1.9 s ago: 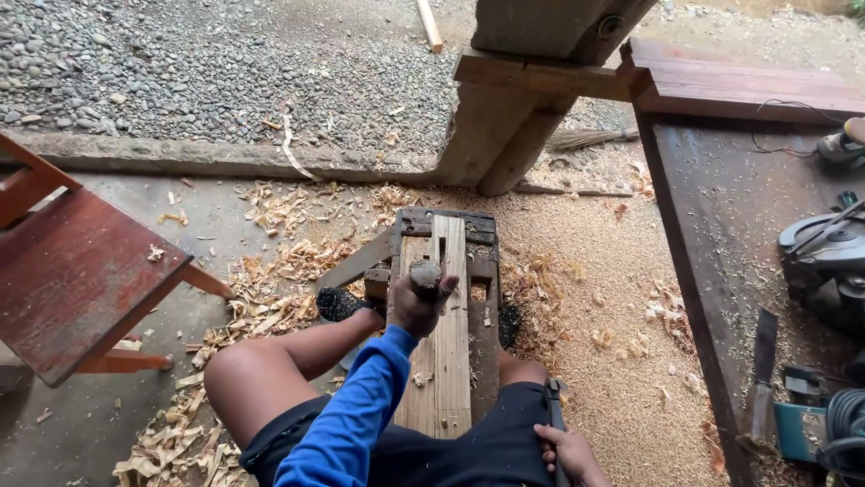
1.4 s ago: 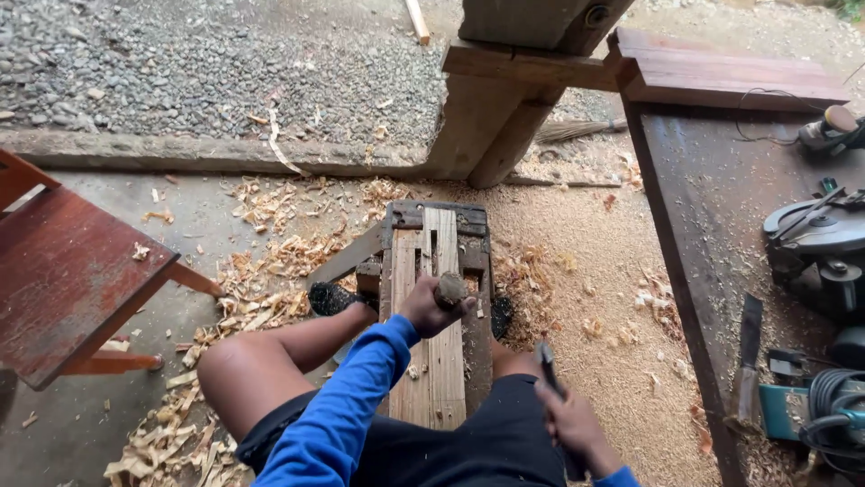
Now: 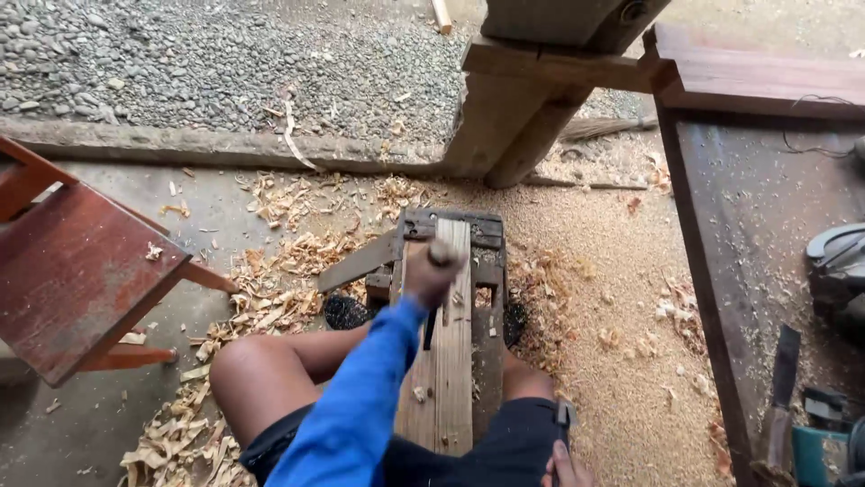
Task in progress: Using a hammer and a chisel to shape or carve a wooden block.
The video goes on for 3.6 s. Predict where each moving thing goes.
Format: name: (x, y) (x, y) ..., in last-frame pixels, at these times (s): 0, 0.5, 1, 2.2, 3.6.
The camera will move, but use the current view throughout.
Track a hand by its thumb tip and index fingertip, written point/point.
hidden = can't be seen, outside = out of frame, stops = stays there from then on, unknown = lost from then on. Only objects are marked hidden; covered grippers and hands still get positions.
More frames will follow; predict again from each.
claw hammer: (562, 427) (537, 394) (526, 373) (478, 134) (565, 430)
narrow chisel with wooden handle: (438, 265) (428, 254) (433, 257) (434, 239) (437, 335)
left hand: (458, 243)/(447, 246) (458, 246)/(448, 251) (456, 246)/(447, 250) (448, 243)/(442, 244) (431, 351)/(432, 339)
right hand: (560, 439)/(551, 465) (536, 407)/(527, 430) (526, 384)/(522, 407) (471, 162)/(489, 175) (559, 432)/(554, 456)

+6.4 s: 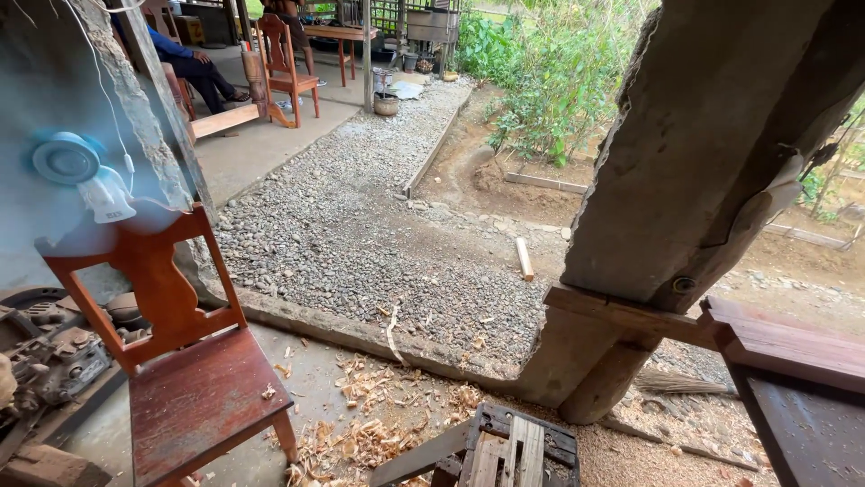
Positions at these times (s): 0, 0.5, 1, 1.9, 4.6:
narrow chisel with wooden handle: hidden hidden (507, 417) outside hidden

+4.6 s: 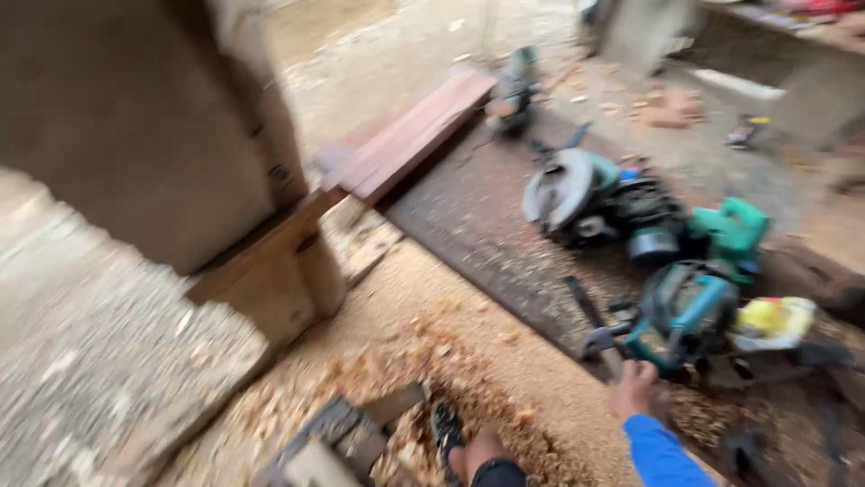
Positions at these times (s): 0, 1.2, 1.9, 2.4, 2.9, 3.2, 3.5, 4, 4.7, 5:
claw hammer: (611, 352) outside outside outside outside outside outside outside outside outside
wide chisel with wooden handle: (595, 322) outside outside (382, 486) outside outside outside outside outside outside
left hand: (365, 486)/(363, 462) outside outside outside outside outside outside outside outside outside
right hand: (611, 385)/(628, 369) outside outside outside outside outside outside outside outside outside

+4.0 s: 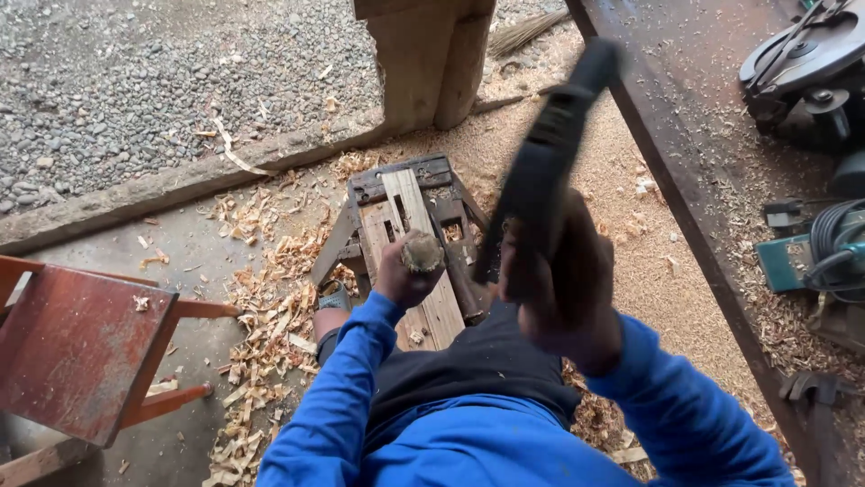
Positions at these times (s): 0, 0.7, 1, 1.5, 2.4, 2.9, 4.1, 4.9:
claw hammer: (547, 156) (509, 276) (506, 280) (501, 269) (543, 125) (465, 240) (441, 181) (502, 275)
wide chisel with wooden handle: (420, 254) (411, 220) (415, 229) (424, 229) (406, 234) (368, 198) (399, 228) (398, 218)
left hand: (444, 260)/(433, 252) (440, 221)/(431, 221) (440, 228)/(430, 225) (448, 231)/(440, 223) (435, 239)/(425, 235) (386, 181)/(382, 185) (425, 238)/(415, 228) (430, 218)/(420, 221)
right hand: (486, 277)/(506, 246) (507, 304)/(502, 320) (504, 306)/(502, 326) (500, 294)/(493, 311) (498, 213)/(503, 203) (467, 272)/(467, 273) (444, 245)/(459, 221) (498, 300)/(490, 307)

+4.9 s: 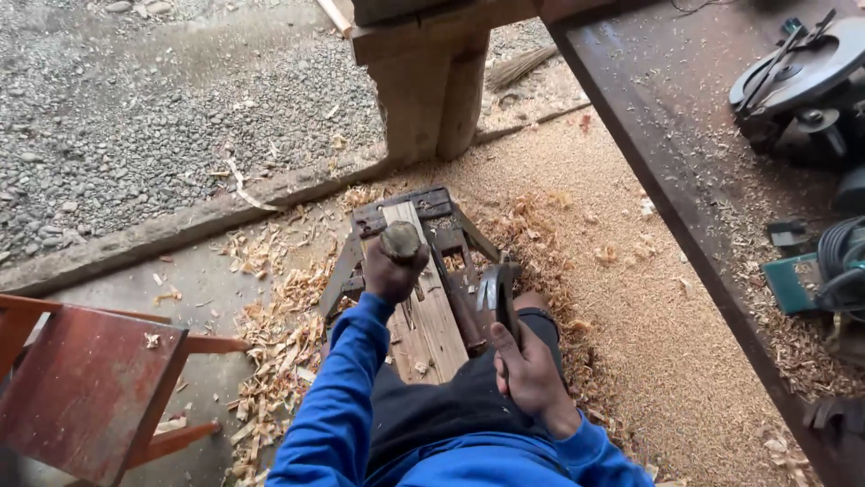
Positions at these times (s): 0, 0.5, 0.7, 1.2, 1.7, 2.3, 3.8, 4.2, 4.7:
claw hammer: (501, 300) (493, 280) (558, 249) (489, 187) (491, 303) (517, 311) (467, 98) (414, 166) (447, 242)
wide chisel with wooden handle: (400, 246) (418, 265) (412, 282) (409, 287) (380, 202) (398, 210) (392, 205) (390, 218) (386, 178)
left hand: (429, 246)/(419, 250) (440, 271)/(435, 268) (433, 288)/(426, 280) (431, 294)/(422, 285) (394, 187)/(390, 190) (422, 218)/(415, 210) (414, 215)/(410, 212) (412, 222)/(403, 218) (407, 185)/(404, 180)
right hand: (498, 326)/(491, 333) (491, 315)/(488, 329) (525, 307)/(517, 301) (479, 307)/(499, 288) (491, 346)/(493, 350) (518, 339)/(512, 361) (461, 165)/(460, 177) (424, 228)/(441, 220) (450, 276)/(458, 285)

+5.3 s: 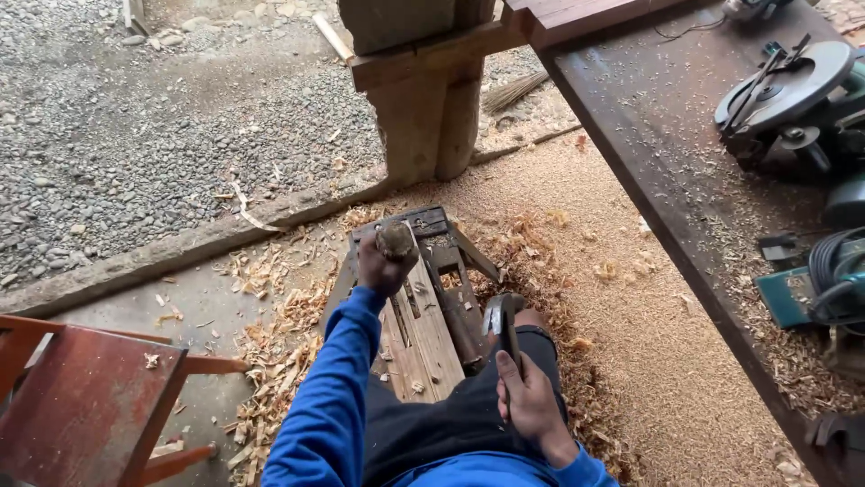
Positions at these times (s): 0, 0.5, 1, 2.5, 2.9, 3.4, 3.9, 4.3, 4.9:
claw hammer: (504, 329) (496, 327) (482, 193) (496, 299) (500, 314) (491, 281) (514, 253) (443, 245) (437, 193)
wide chisel with wooden handle: (393, 243) (402, 238) (401, 234) (396, 215) (405, 243) (414, 258) (421, 263) (421, 272) (399, 284)
left hand: (415, 252)/(410, 249) (424, 245)/(419, 239) (422, 243)/(417, 234) (422, 228)/(417, 233) (426, 253)/(422, 249) (433, 268)/(428, 263) (439, 272)/(434, 265) (433, 275)/(428, 267) (415, 279)/(405, 272)
right hand: (504, 355)/(503, 380) (496, 352)/(493, 376) (472, 235)/(465, 233) (490, 331)/(491, 352) (497, 340)/(495, 361) (487, 315)/(484, 329) (502, 300)/(490, 298) (449, 291)/(466, 285) (436, 278)/(442, 256)

